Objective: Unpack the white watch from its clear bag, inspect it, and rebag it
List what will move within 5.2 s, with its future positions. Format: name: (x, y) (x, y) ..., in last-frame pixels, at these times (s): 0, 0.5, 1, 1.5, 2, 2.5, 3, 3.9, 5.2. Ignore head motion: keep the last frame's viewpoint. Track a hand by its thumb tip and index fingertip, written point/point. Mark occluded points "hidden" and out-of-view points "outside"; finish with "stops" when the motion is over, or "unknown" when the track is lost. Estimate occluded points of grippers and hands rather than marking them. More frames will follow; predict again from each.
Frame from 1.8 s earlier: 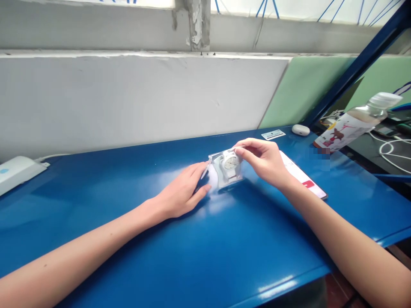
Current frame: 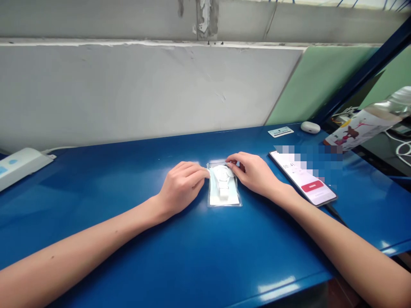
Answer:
clear plastic bag with card and tag: (224, 184) (226, 183) (227, 181) (225, 179) (223, 179) (223, 178) (223, 177) (217, 174) (218, 174)
left hand: (203, 175)/(209, 181) (205, 175)/(212, 176) (216, 188)/(217, 158) (220, 198)/(215, 161) (219, 196)/(211, 161) (219, 200)/(209, 161) (219, 197)/(211, 160) (213, 188)/(211, 161) (216, 185)/(208, 162)
right hand: (230, 164)/(226, 165) (228, 174)/(223, 161) (232, 192)/(225, 157) (235, 194)/(226, 156) (237, 197)/(227, 154) (237, 196)/(228, 154) (236, 195)/(228, 154) (234, 180)/(226, 156) (234, 185)/(228, 159)

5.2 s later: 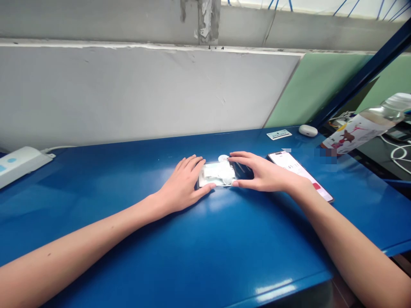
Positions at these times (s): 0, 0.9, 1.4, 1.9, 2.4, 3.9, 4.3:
left hand: (214, 186)/(207, 163) (212, 180)/(207, 166) (209, 184)/(204, 152) (212, 184)/(206, 165) (216, 192)/(208, 164) (212, 191)/(212, 168) (212, 189)/(207, 165)
right hand: (233, 186)/(226, 160) (234, 177)/(225, 164) (232, 165)/(233, 167) (232, 186)/(226, 159) (238, 186)/(232, 160) (227, 187)/(219, 165) (234, 185)/(230, 161)

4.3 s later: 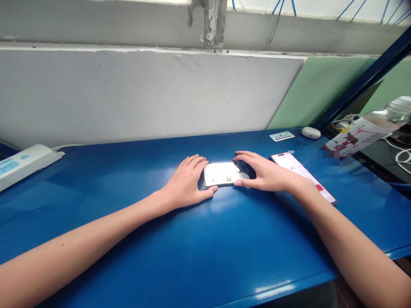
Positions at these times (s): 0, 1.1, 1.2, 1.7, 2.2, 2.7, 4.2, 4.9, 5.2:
clear plastic bag with card and tag: (222, 174) (218, 177) (217, 176) (216, 176) (216, 177) (215, 176) (215, 175) (202, 171) (202, 171)
white wristwatch: hidden hidden hidden hidden hidden hidden (236, 167) (235, 156) (227, 164)
left hand: (216, 189)/(211, 165) (216, 188)/(214, 167) (215, 186)/(214, 166) (211, 186)/(212, 167) (218, 191)/(214, 167) (218, 191)/(215, 167) (217, 187)/(213, 166) (208, 168)/(201, 139) (219, 179)/(220, 155)
right hand: (237, 185)/(233, 161) (234, 169)/(221, 168) (236, 169)/(224, 168) (234, 174)/(229, 176) (230, 183)/(224, 172) (229, 180)/(225, 177) (238, 173)/(231, 168) (242, 161)/(234, 151) (235, 168)/(226, 159)

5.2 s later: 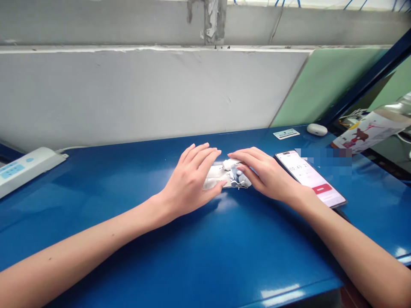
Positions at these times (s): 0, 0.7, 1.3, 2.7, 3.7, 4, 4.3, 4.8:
white wristwatch: (230, 164) (213, 139) (217, 145) (217, 144) (220, 142) (227, 133) (230, 139) (220, 157)
left hand: (222, 180)/(223, 155) (233, 169)/(245, 180) (232, 176)/(239, 186) (230, 175)/(241, 183) (230, 175)/(241, 182) (233, 171)/(255, 187) (222, 167)/(226, 167) (234, 172)/(236, 180)
right hand: (239, 168)/(229, 159) (207, 124)/(192, 139) (213, 135)/(192, 147) (213, 139)/(196, 144) (225, 131)/(199, 142) (232, 122)/(214, 129) (232, 121)/(228, 130) (214, 140)/(201, 145)

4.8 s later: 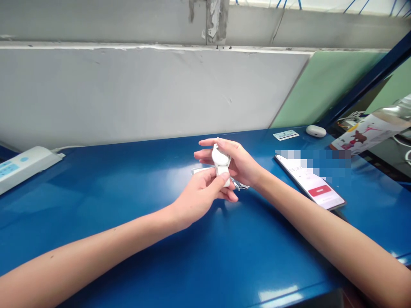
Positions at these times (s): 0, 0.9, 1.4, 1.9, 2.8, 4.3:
clear plastic bag with card and tag: (207, 170) (207, 170) (207, 170) (207, 170) (222, 178) (222, 175)
white wristwatch: (221, 157) (224, 154) (226, 147) (234, 162) (244, 165) (231, 172)
left hand: (235, 173)/(237, 181) (226, 167)/(230, 177) (221, 159)/(222, 164) (219, 171)/(225, 164) (223, 188)/(223, 170) (223, 186)/(223, 170)
right hand: (215, 140)/(202, 145) (230, 129)/(210, 138) (234, 133)/(216, 129) (239, 169)/(233, 148) (252, 169)/(246, 165) (235, 176)/(228, 174)

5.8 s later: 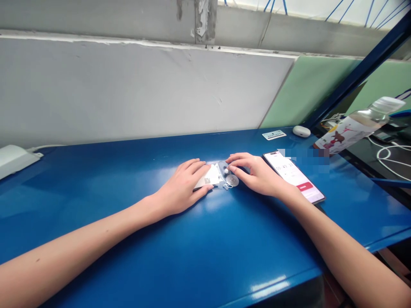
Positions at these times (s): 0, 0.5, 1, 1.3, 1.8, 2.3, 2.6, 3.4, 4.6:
left hand: (211, 187)/(213, 168) (210, 188)/(212, 168) (210, 188)/(213, 169) (210, 188)/(212, 169) (210, 188)/(212, 170) (210, 188)/(212, 169) (211, 188)/(212, 169) (210, 187)/(212, 170) (205, 181)/(211, 160)
right hand: (231, 168)/(225, 172) (224, 185)/(213, 175) (226, 182)/(215, 172) (226, 181)/(214, 172) (223, 181)/(211, 172) (222, 183)/(211, 174) (220, 181)/(213, 174) (220, 181)/(213, 176) (232, 164)/(230, 162)

